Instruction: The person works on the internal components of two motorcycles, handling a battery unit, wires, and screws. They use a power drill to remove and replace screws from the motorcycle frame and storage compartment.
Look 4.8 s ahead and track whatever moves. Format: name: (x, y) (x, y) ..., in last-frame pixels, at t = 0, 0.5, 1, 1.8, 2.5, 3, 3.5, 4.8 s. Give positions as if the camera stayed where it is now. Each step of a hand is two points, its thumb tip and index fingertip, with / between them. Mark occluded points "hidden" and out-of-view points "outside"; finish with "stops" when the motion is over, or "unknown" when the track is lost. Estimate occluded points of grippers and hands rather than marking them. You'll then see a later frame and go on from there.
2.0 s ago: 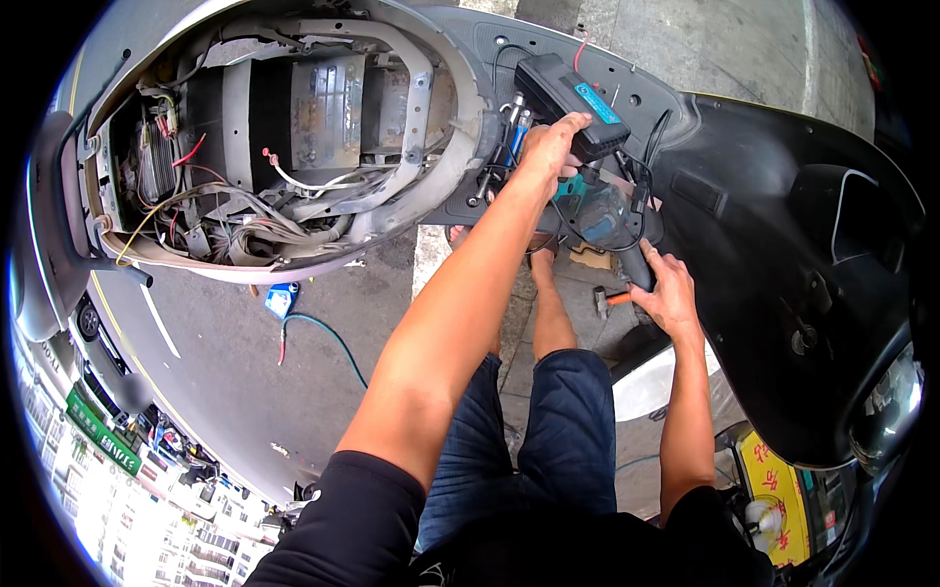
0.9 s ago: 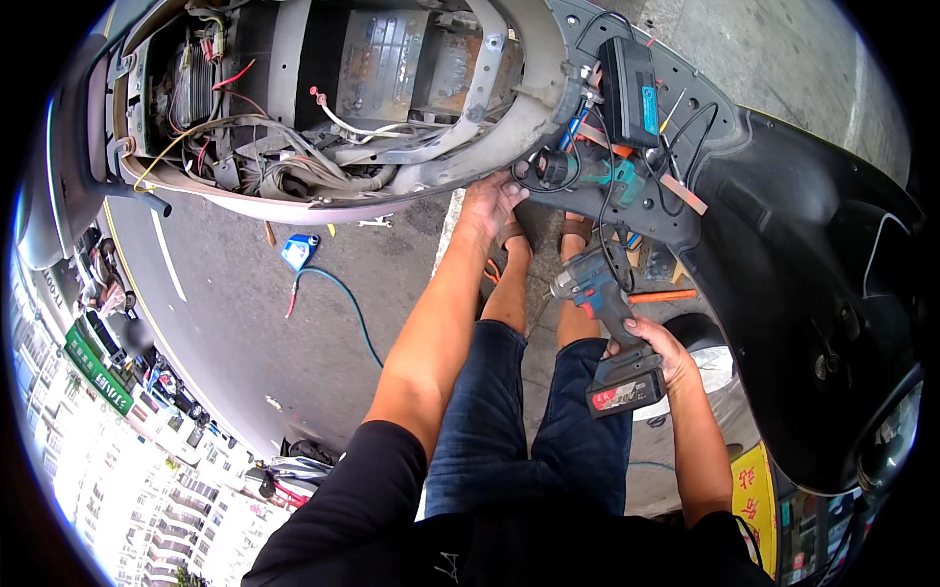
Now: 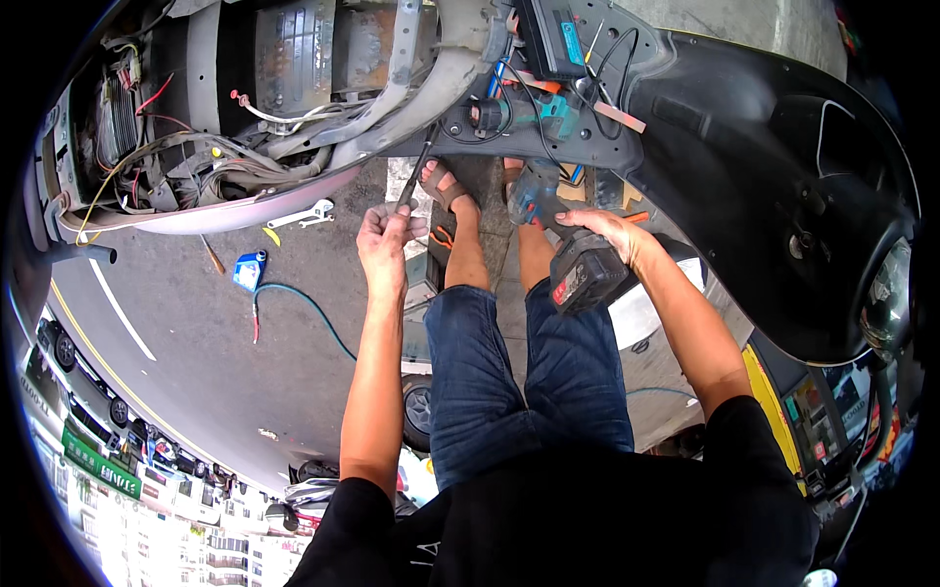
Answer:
blue-black cordless impact wrench: (558, 227) (436, 348) (378, 539) (510, 559) (490, 546) (444, 539) (453, 553) (447, 562)
long metal socket extension: (416, 173) (249, 455) (411, 548) (540, 553) (506, 547) (451, 524) (450, 526) hidden
left hand: (401, 209)/(402, 208) (219, 468)/(216, 446) (376, 549)/(379, 551) (531, 552)/(531, 560) (503, 546)/(503, 550) (438, 519)/(438, 520) (433, 523)/(434, 526) (443, 543)/(433, 543)
right hand: (569, 214)/(557, 224) (500, 402)/(465, 350) (408, 541)/(366, 535) (526, 558)/(515, 553) (504, 545)/(484, 545) (456, 539)/(442, 536) (463, 551)/(455, 547) (455, 560)/(449, 556)

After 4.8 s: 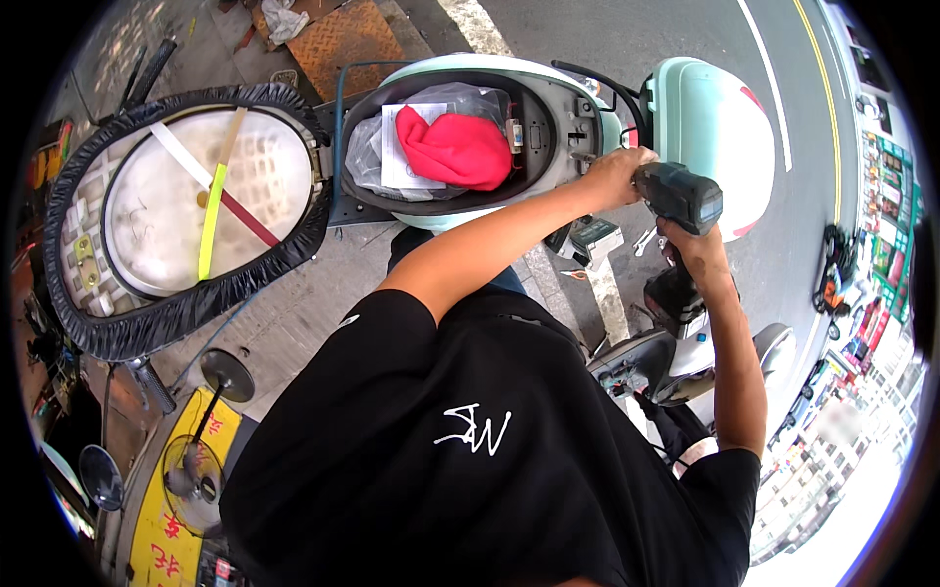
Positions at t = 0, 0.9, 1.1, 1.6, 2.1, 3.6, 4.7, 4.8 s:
blue-black cordless impact wrench: (680, 213) (683, 185) (685, 164) (683, 151) (699, 162) (653, 235) (525, 270) (521, 265)
long metal socket extension: hidden hidden (617, 116) (602, 112) (612, 118) (589, 143) (420, 218) (409, 218)
left hand: (647, 191)/(656, 164) (656, 151)/(658, 138) (599, 114)/(599, 103) (569, 184)/(573, 181) (568, 181)/(572, 175) (560, 102)/(558, 108) (327, 198)/(338, 189) (320, 199)/(332, 189)
right hand: (664, 222)/(665, 213) (668, 182)/(667, 174) (671, 150)/(664, 150) (663, 143)/(661, 143) (681, 156)/(676, 155) (640, 245)/(642, 232) (529, 273)/(510, 264) (527, 274)/(507, 263)

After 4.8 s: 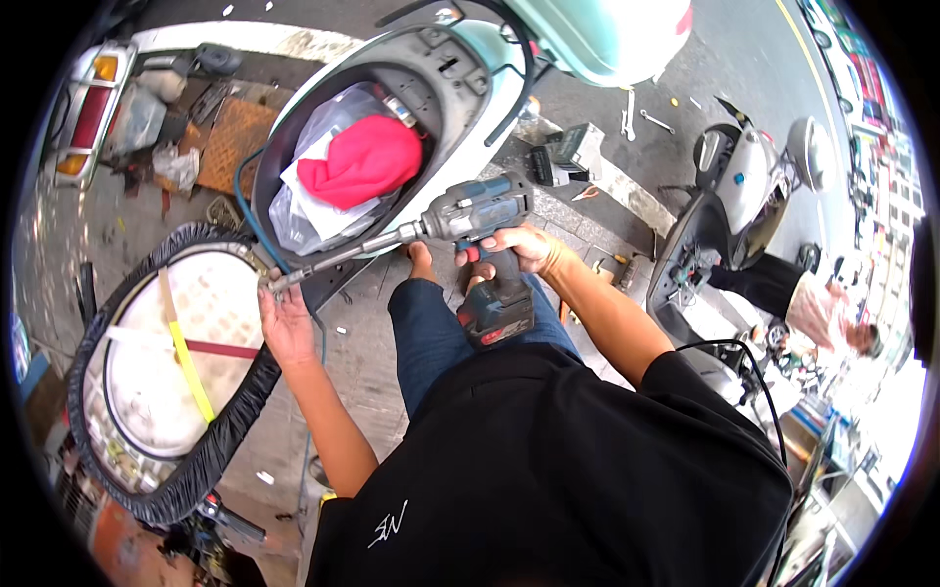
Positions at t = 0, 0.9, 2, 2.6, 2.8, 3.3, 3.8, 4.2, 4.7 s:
blue-black cordless impact wrench: (485, 235) (508, 333) (504, 291) (445, 216) (421, 191) (383, 143) (323, 146) (296, 151) (322, 148)
long metal socket extension: (341, 255) (420, 330) (386, 272) (339, 194) (321, 182) (310, 173) (286, 175) (273, 191) (289, 191)
bundle of red cloth, papers and plastic bag: (347, 166) (347, 166) (347, 166) (358, 161) (365, 154) (359, 155) (368, 166) (369, 175) (363, 175)
left hand: (261, 286)/(267, 270) (280, 322)/(278, 320) (318, 235)/(288, 232) (309, 188)/(288, 205) (309, 188)/(312, 197) (332, 176)/(298, 193) (345, 171)/(333, 176) (339, 172)/(321, 185) (340, 179)/(319, 192)
right hand: (495, 241)/(470, 241) (509, 337)/(494, 333) (512, 304)/(484, 297) (447, 224)/(434, 225) (419, 195)/(412, 201) (375, 149)/(376, 152) (314, 162)/(322, 154) (306, 169)/(300, 157) (334, 169)/(327, 153)

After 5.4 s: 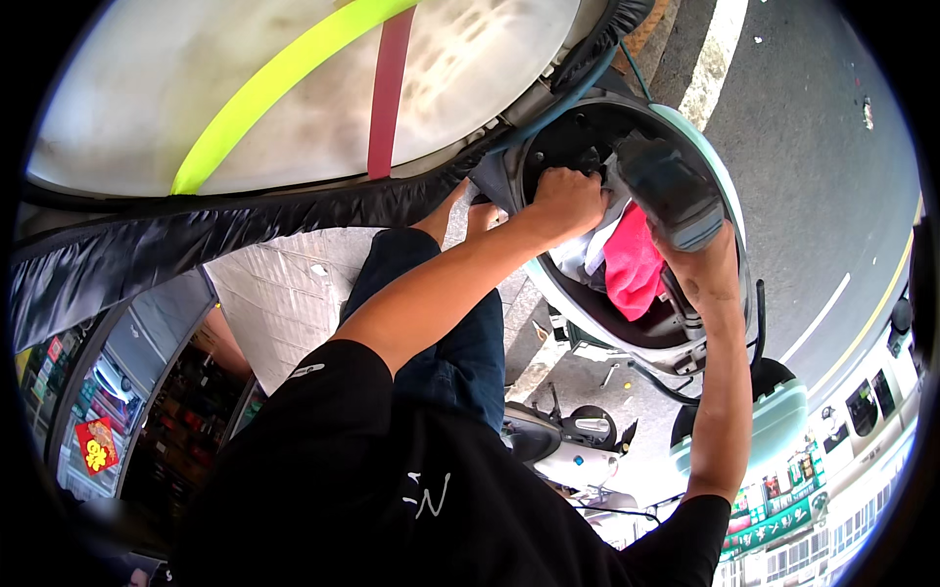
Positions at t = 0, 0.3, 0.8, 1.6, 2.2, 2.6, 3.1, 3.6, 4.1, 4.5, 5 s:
blue-black cordless impact wrench: (673, 198) (678, 192) (680, 213) (667, 255) (596, 255) (607, 263) (609, 290) (556, 364) (485, 383) (440, 325) (467, 269)
long metal socket extension: hidden hidden hidden (595, 193) hidden hidden hidden (554, 226) (517, 330) (484, 291) (496, 236)
bundle of red cloth, papers and plastic bag: (624, 252) (632, 249) (626, 251) (647, 202) (650, 221) stops
left hand: (600, 203)/(588, 185) (606, 201)/(584, 171) (607, 196)/(581, 133) (587, 203)/(580, 175) (583, 198)/(561, 167) (588, 195)/(572, 174) (590, 219)/(585, 201) (547, 280)/(574, 257) (542, 188)/(552, 177) (531, 92)/(561, 85) (540, 53)/(570, 53)
right hand: (655, 231)/(669, 186) (663, 219)/(674, 194) (661, 237)/(674, 214) (639, 287)/(650, 249) (605, 273)/(607, 208) (607, 285)/(624, 223) (585, 317)/(622, 265) (521, 373)/(541, 351) (486, 391)/(478, 366) (446, 326)/(443, 312) (474, 267)/(466, 258)

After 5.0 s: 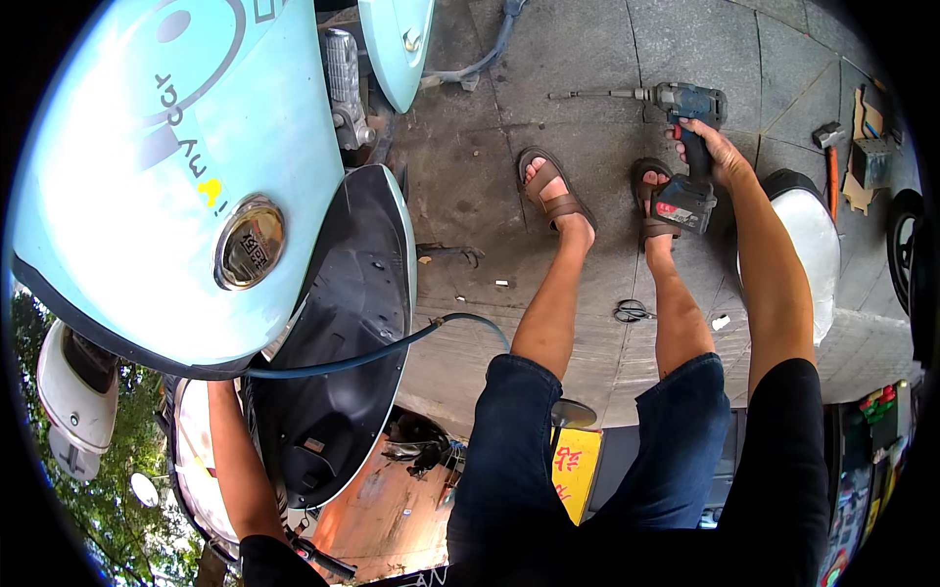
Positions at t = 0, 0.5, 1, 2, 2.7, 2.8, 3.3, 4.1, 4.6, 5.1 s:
blue-black cordless impact wrench: (690, 129) (688, 107) stops
left hand: (248, 311)/(238, 285) (272, 297)/(263, 270) (289, 241)/(284, 225) (418, 387)/(431, 383) (221, 235)/(250, 210) (247, 240)/(280, 208) (338, 282)/(366, 248) unknown
right hand: (683, 118)/(673, 129) (679, 166)/(680, 167) (673, 221)/(669, 215) (860, 402)/(857, 380) (723, 488)/(722, 475) (728, 484)/(726, 469) (815, 442)/(812, 425) unknown

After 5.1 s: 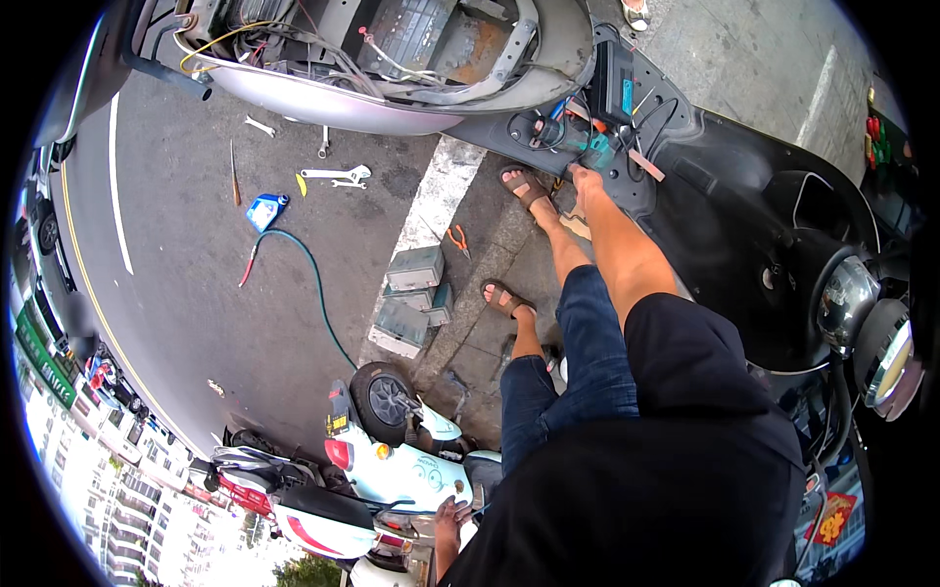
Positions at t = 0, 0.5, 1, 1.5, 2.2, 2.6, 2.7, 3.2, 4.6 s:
teal cordless drill: (576, 141) (576, 141) (576, 141) (568, 137) (562, 170) (438, 396) (436, 468) (467, 569) (396, 529)
left hand: (453, 502)/(454, 497) (455, 498)/(455, 492) (450, 489)/(454, 485) (449, 486)/(451, 482) (503, 462)/(504, 457) (482, 438)/(441, 431) (479, 462)/(427, 457) (486, 551)/(473, 545) (498, 527)/(497, 521)
right hand: (571, 168)/(575, 173) (564, 166)/(569, 168) (561, 156)/(556, 161) (559, 156)/(567, 122) (540, 177)/(544, 166) (392, 332)/(415, 351) (377, 397)/(405, 412) (456, 541)/(447, 533) (400, 518)/(387, 509)

